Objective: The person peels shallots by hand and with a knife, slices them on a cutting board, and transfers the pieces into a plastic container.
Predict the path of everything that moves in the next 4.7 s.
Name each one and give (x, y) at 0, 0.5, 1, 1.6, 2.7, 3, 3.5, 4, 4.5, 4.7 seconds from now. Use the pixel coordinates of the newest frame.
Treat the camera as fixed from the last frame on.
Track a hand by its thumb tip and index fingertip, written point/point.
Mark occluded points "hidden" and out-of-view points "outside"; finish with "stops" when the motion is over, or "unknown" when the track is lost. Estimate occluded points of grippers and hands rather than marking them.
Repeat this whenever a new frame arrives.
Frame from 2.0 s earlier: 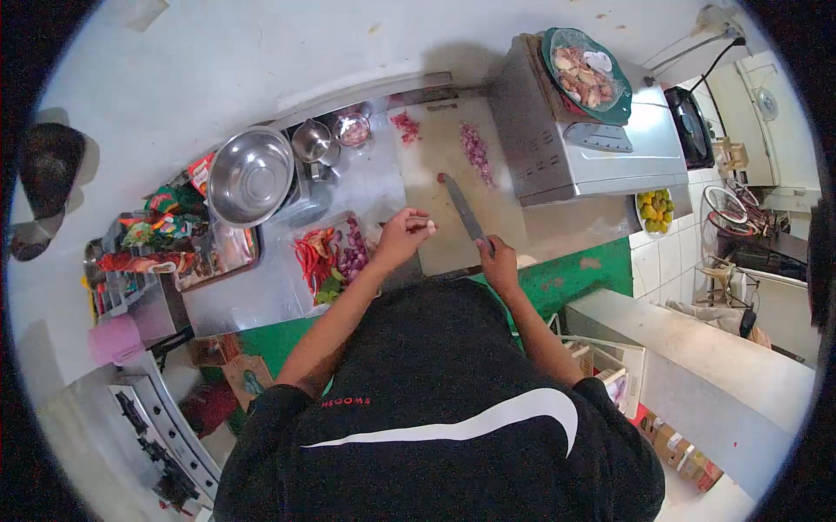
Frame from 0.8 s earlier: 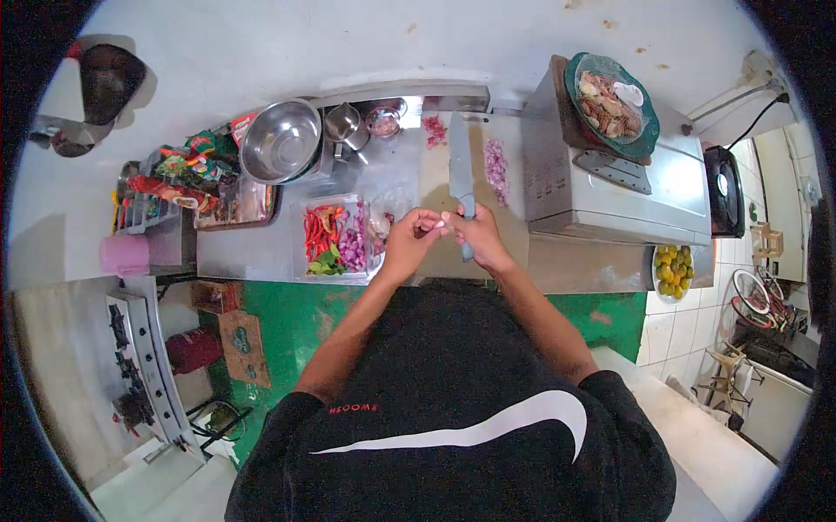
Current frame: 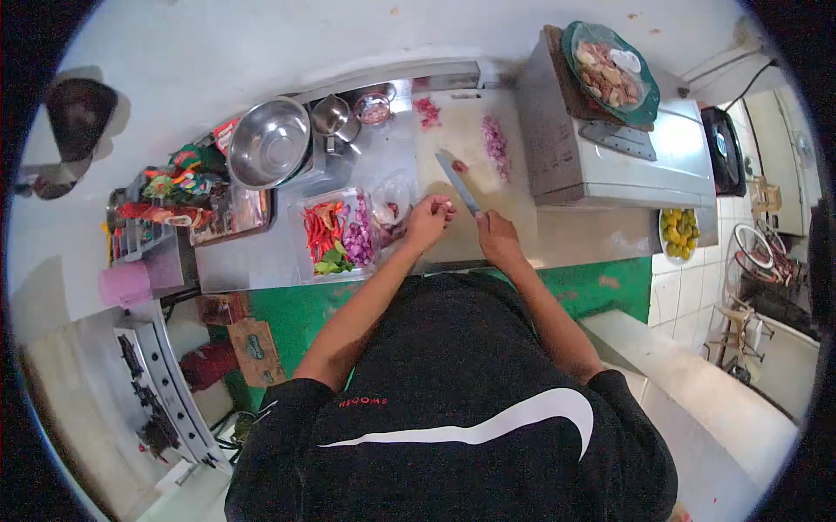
kitchen knife: (465, 194) (461, 218) (463, 221) (460, 219) (463, 202) (491, 213) (502, 233) (475, 225) (463, 157) (485, 200)
purple shallot: (460, 166) (460, 166) (460, 166) (460, 166) (460, 166) (460, 166) (439, 175) (414, 186) (404, 228) (407, 227)
left hand: (447, 202)/(450, 202) (445, 209)/(438, 211) (446, 210)/(438, 212) (447, 209)/(438, 212) (352, 228)/(349, 229) (365, 221)/(364, 214) (458, 171)/(465, 162) (416, 186)/(411, 178) (403, 235)/(400, 227) (405, 234)/(401, 225)
right hand: (477, 217)/(485, 221) (473, 245)/(480, 249) (474, 247)/(482, 249) (473, 245)/(480, 248) (476, 223)/(484, 223) (510, 243)/(515, 239) (514, 257)/(520, 259) (505, 233)/(505, 225) (489, 180)/(493, 171) (502, 222)/(507, 216)

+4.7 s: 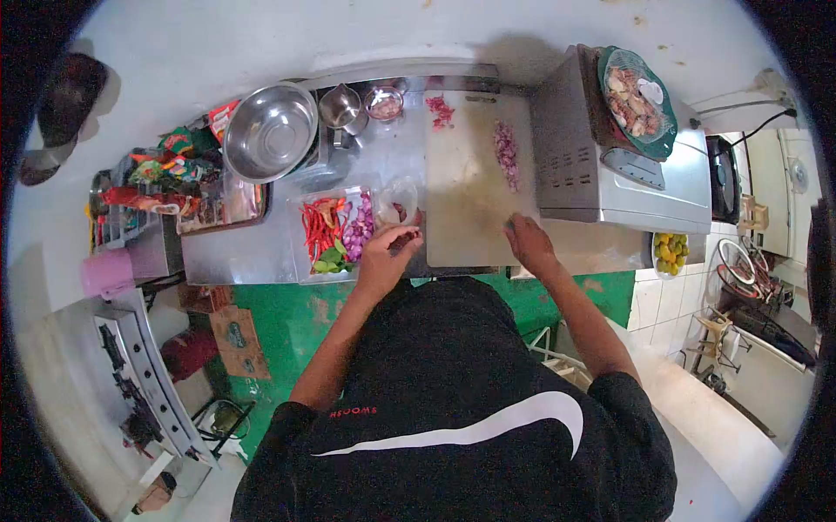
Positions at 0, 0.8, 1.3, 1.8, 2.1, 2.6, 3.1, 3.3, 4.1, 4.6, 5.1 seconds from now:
kitchen knife: (494, 209) (475, 150) (482, 206) (462, 161) (474, 164) (491, 188) (487, 198) (481, 192) (478, 191) (478, 185) (493, 174)
purple shallot: (417, 234) (416, 244) (421, 238) (410, 239) (417, 233) (459, 215) (478, 227) (472, 221) (452, 213) (456, 215) (474, 208)
left hand: (417, 242)/(413, 232) (414, 251)/(412, 240) (425, 248)/(422, 238) (409, 248)/(408, 236) (416, 241)/(418, 229) (456, 216)/(460, 211) (482, 234)/(479, 225) (475, 230)/(469, 217) (450, 219)/(452, 209) (458, 217)/(458, 208) (469, 210)/(476, 203)
right hand: (509, 232)/(514, 227) (497, 175)/(502, 165) (477, 232)/(485, 232) (459, 177)/(467, 179) (467, 185)/(474, 188) (482, 207)/(485, 218) (486, 227)/(484, 227) (482, 223)/(477, 224) (473, 209)/(467, 217) (468, 207)/(469, 218) (486, 203)/(487, 214)

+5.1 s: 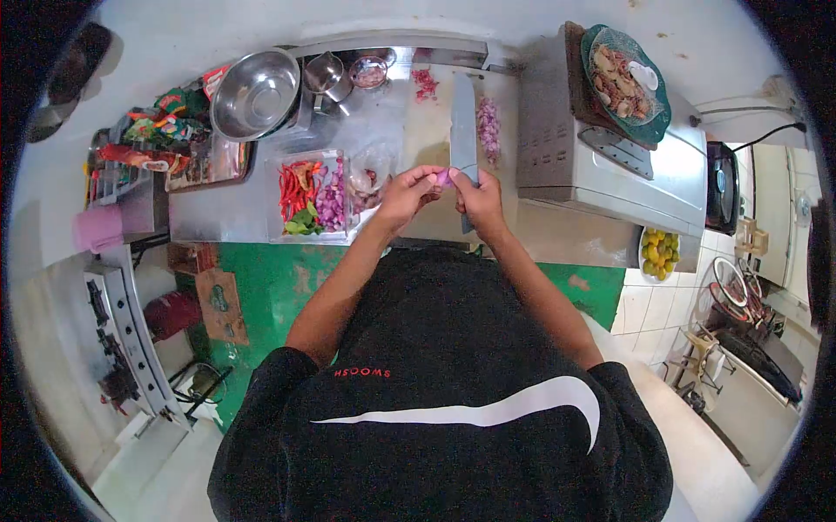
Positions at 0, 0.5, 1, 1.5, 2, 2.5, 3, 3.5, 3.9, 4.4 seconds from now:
kitchen knife: (464, 144) (465, 144) (460, 143) (450, 139) (454, 131) (469, 131) (455, 127) (445, 113) (458, 96) (430, 101)
purple shallot: (443, 177) (448, 186) (444, 185) (432, 178) (432, 166) (432, 152) (426, 147) (418, 143) (396, 144) (394, 171)
piece of shallot peel: hidden hidden hidden hidden hidden (447, 161) (444, 147) (440, 134) (438, 125) (426, 112)
left hand: (435, 178)/(444, 172) (437, 181)/(443, 179) (441, 185)/(444, 185) (421, 179)/(431, 177) (422, 168)/(435, 160) (431, 156)/(435, 146) (425, 153)/(425, 140) (415, 145)/(421, 136) (390, 144)/(397, 137) (390, 170)/(394, 167)
right hand: (453, 172)/(454, 184) (457, 174)/(458, 185) (450, 172)/(452, 186) (439, 167)/(438, 179) (445, 160)/(445, 174) (463, 148)/(458, 167) (434, 153)/(441, 164) (433, 145)/(443, 157) (442, 125)/(455, 126) (435, 122)/(442, 121)

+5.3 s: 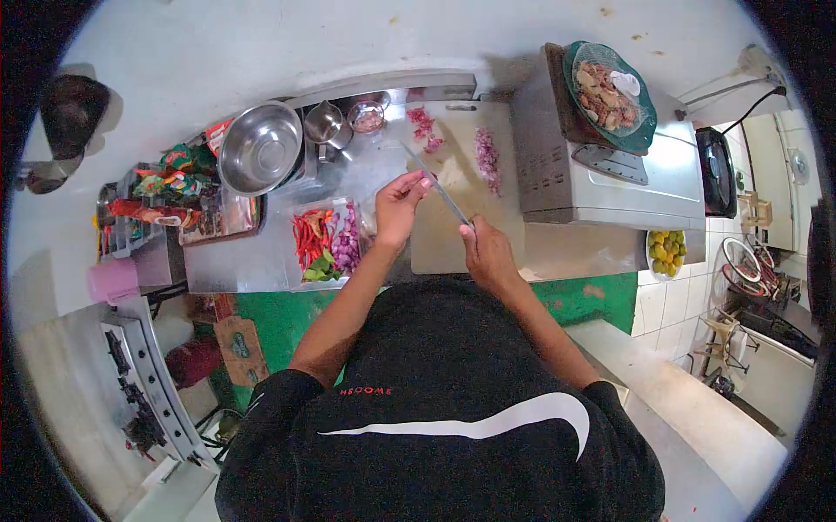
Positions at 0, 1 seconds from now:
kitchen knife: (447, 198) (472, 151)
left hand: (426, 182)/(425, 173) (439, 197)/(439, 183)
right hand: (463, 228)/(472, 231) (445, 194)/(458, 198)

